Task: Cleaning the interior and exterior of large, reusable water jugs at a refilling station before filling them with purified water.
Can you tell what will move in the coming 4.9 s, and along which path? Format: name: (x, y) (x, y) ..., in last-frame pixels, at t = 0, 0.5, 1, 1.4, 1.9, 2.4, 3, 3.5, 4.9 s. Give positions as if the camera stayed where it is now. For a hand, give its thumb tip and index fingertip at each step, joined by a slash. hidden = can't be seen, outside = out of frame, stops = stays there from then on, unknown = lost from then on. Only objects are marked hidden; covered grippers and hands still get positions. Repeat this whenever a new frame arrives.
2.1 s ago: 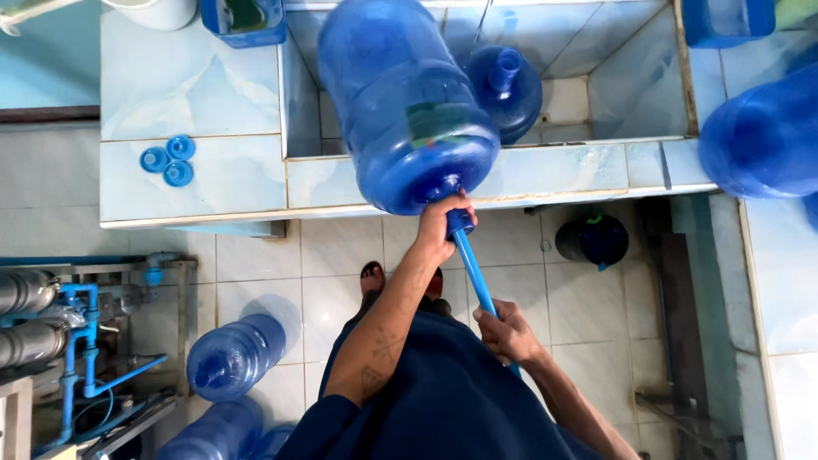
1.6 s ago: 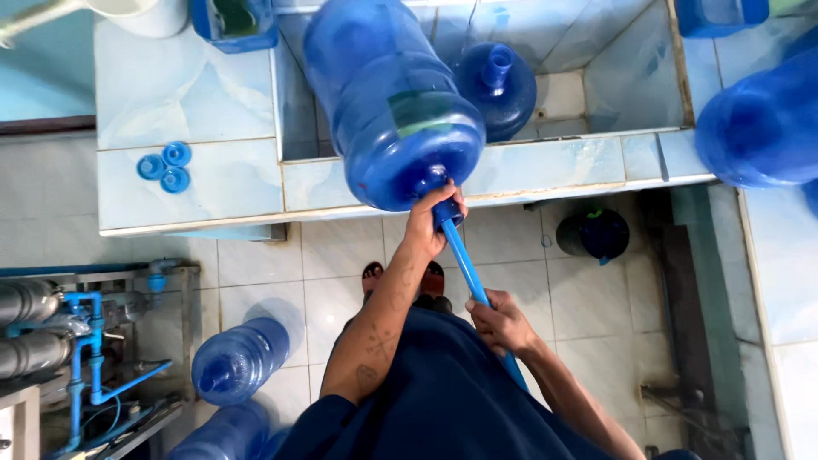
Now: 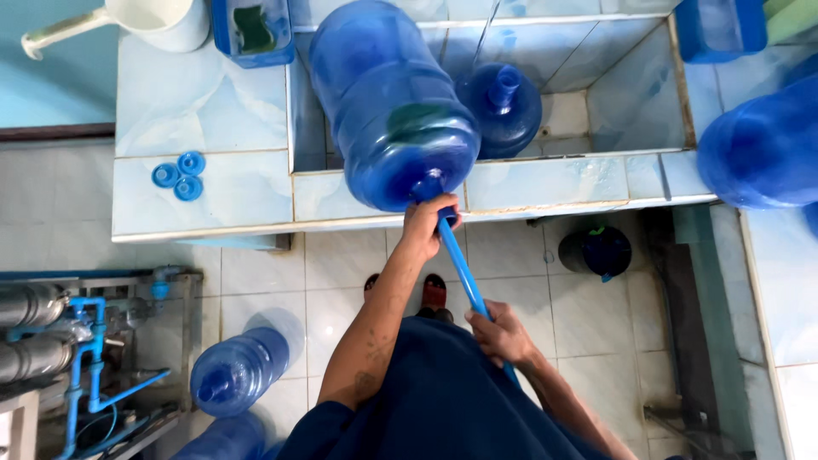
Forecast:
large blue water jug: (391, 105) (390, 104) (378, 110) (370, 108) (373, 114) (391, 112) (380, 118) (391, 117) (406, 102)
long blue hooked cleaning rod: (460, 262) (459, 261) (473, 279) (500, 270) (557, 285) (567, 291) (486, 268) (469, 280) (515, 237)
yellow and green sponge: (419, 121) (431, 125) (426, 134) (382, 174) hidden hidden (400, 181) (422, 161) hidden
left hand: (460, 197)/(450, 200) (453, 194)/(450, 191) (450, 198)/(445, 194) (461, 193)/(453, 196) (469, 186)/(459, 193) (476, 198)/(464, 202) (467, 201)/(464, 207) (452, 198)/(450, 203) (475, 119)/(473, 124)
right hand: (467, 313)/(477, 333) (473, 322)/(487, 343) (460, 258)/(455, 274) (479, 260)/(490, 257) (506, 256)/(500, 236) (502, 252)/(490, 229) (494, 278)/(484, 267) (479, 286)/(461, 279) (524, 265)/(520, 265)

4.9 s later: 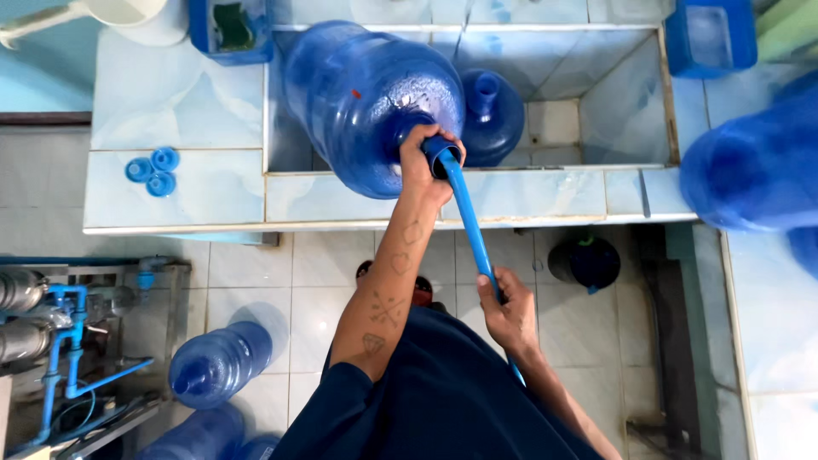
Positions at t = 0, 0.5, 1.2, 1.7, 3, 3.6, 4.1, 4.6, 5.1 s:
large blue water jug: (373, 109) (379, 114) (370, 130) (364, 118) (367, 118) stops
long blue hooked cleaning rod: (478, 249) (456, 207) (430, 184) (446, 144) (448, 13) stops
yellow and green sponge: hidden (411, 114) (387, 121) (387, 130) (422, 127) (433, 74) (532, 90) (708, 26) (708, 26)
left hand: (438, 129)/(437, 133) (390, 88)/(405, 96) (364, 101)/(383, 106) (359, 91)/(378, 97) (400, 76)/(421, 89) (437, 10)/(423, 42) (585, 29)/(551, 42) (525, 79)/(505, 69) (371, 118)/(349, 90)
right hand: (482, 279)/(480, 279) (453, 221)/(451, 234) (419, 173)/(423, 190) (430, 129)/(437, 126) (512, 32)/(510, 25) (591, 170)/(590, 168) (593, 80)/(602, 69) (713, 40)/(725, 44) (468, 103)/(476, 73)

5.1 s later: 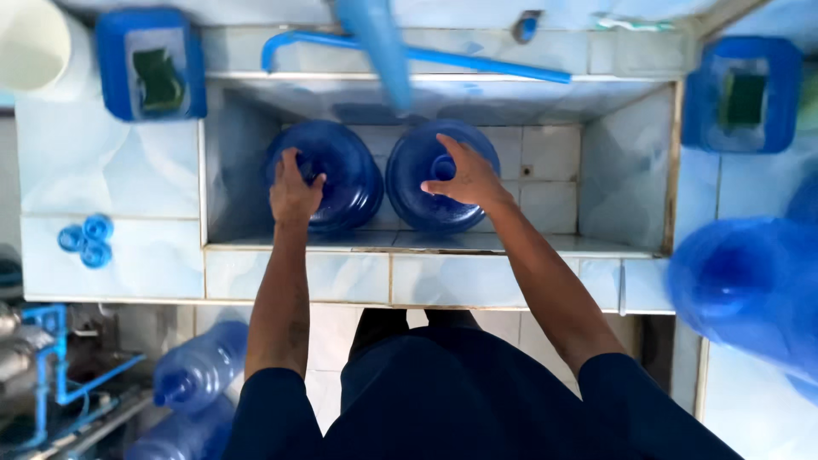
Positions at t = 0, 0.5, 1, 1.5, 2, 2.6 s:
large blue water jug: (325, 176) (283, 174) (288, 168) stops
large blue water jug: (442, 175) (408, 151) (412, 150) (412, 150) (412, 150) (419, 149)
left hand: (325, 180)/(298, 151) (295, 175)/(270, 149) (303, 9)/outside outside (405, 152)/(384, 94) (428, 127)/(412, 108)
right hand: (427, 184)/(443, 140) (396, 159)/(411, 126) (468, 242)/(481, 232) (478, 245)/(480, 245) stops

